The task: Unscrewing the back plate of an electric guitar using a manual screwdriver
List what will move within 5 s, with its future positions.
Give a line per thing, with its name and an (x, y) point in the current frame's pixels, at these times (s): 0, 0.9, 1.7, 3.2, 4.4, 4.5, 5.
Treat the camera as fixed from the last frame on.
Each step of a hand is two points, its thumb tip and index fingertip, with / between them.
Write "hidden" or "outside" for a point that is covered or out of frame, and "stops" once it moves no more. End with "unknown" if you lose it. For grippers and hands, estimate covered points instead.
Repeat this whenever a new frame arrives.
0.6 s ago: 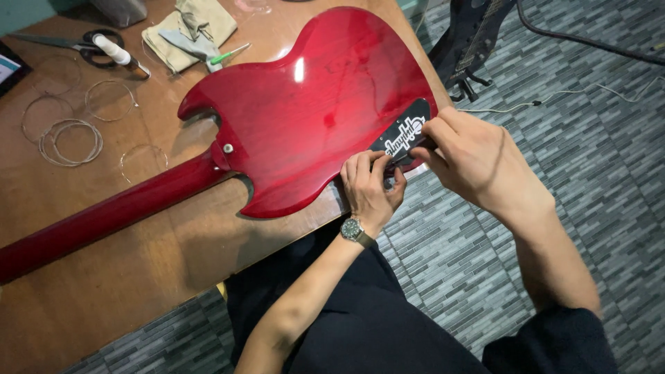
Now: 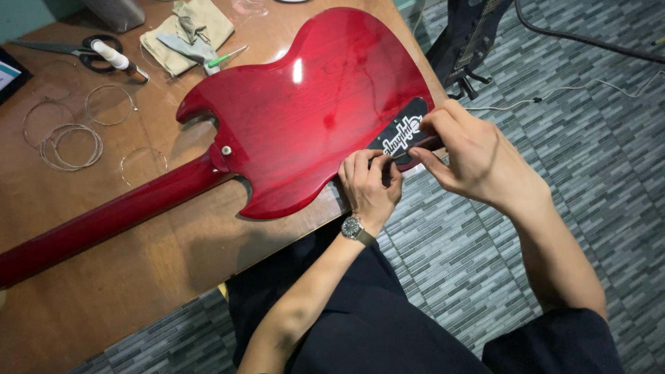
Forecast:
black-handled screwdriver: (418, 146) (423, 142) (409, 147) (406, 151) stops
left hand: (391, 166)/(389, 160) (391, 167)/(389, 162) (390, 166)/(390, 162) (394, 170)/(388, 160) (408, 162)/(402, 154) (400, 159)/(399, 156) (405, 161)/(405, 151)
right hand: (418, 153)/(425, 134) (418, 148)/(417, 124) (416, 158)/(422, 142) (410, 154)/(423, 142) (412, 151)/(423, 138) (402, 157)/(410, 129) (415, 150)/(416, 138)

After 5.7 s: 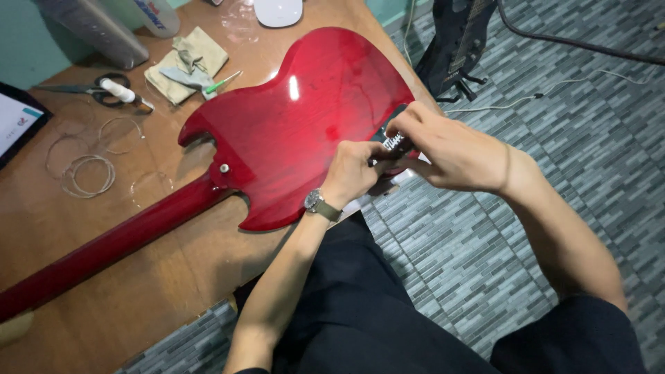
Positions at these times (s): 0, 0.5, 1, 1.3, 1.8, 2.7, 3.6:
right hand: (397, 167)/(398, 138) (408, 157)/(400, 141) (402, 154)/(384, 135) (399, 142)/(419, 138) (402, 150)/(400, 141) (407, 147)/(407, 139) (405, 146)/(411, 139)

